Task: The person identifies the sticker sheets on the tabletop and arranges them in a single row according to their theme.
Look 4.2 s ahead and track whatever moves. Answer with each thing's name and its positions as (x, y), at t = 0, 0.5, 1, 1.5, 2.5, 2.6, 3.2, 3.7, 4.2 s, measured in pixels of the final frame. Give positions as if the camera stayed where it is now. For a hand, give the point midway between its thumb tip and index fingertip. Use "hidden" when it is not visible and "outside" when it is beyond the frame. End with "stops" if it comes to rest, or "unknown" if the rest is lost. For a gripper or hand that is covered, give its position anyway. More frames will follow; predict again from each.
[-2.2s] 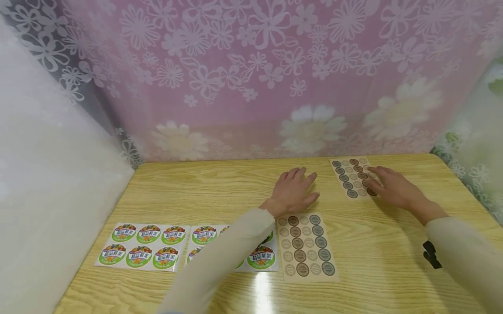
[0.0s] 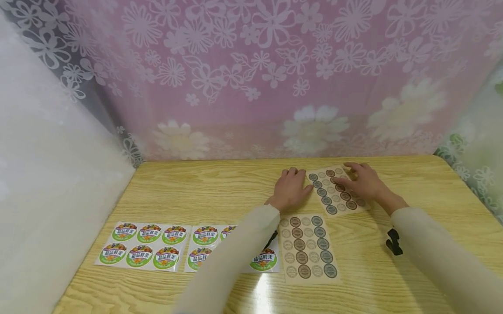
brown sheet of round stickers: (336, 189) (336, 190) (336, 190) (335, 190) (342, 193) (344, 194) (364, 218) (365, 240) (362, 245)
left hand: (313, 178) (313, 174) (315, 176) (315, 177) (320, 174) (322, 176) (337, 189) (339, 209) (337, 213)
right hand: (344, 171) (339, 172) (337, 173) (337, 174) (341, 167) (344, 167) (369, 189) (373, 208) (368, 213)

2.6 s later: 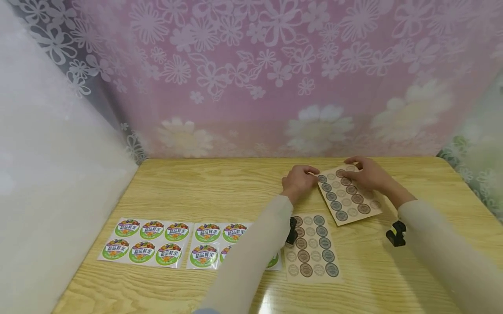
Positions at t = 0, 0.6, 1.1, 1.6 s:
brown sheet of round stickers: (347, 194) (367, 218) (368, 240) (365, 245)
left hand: (325, 175) (341, 188) (342, 209) (340, 213)
right hand: (347, 167) (372, 189) (376, 208) (371, 213)

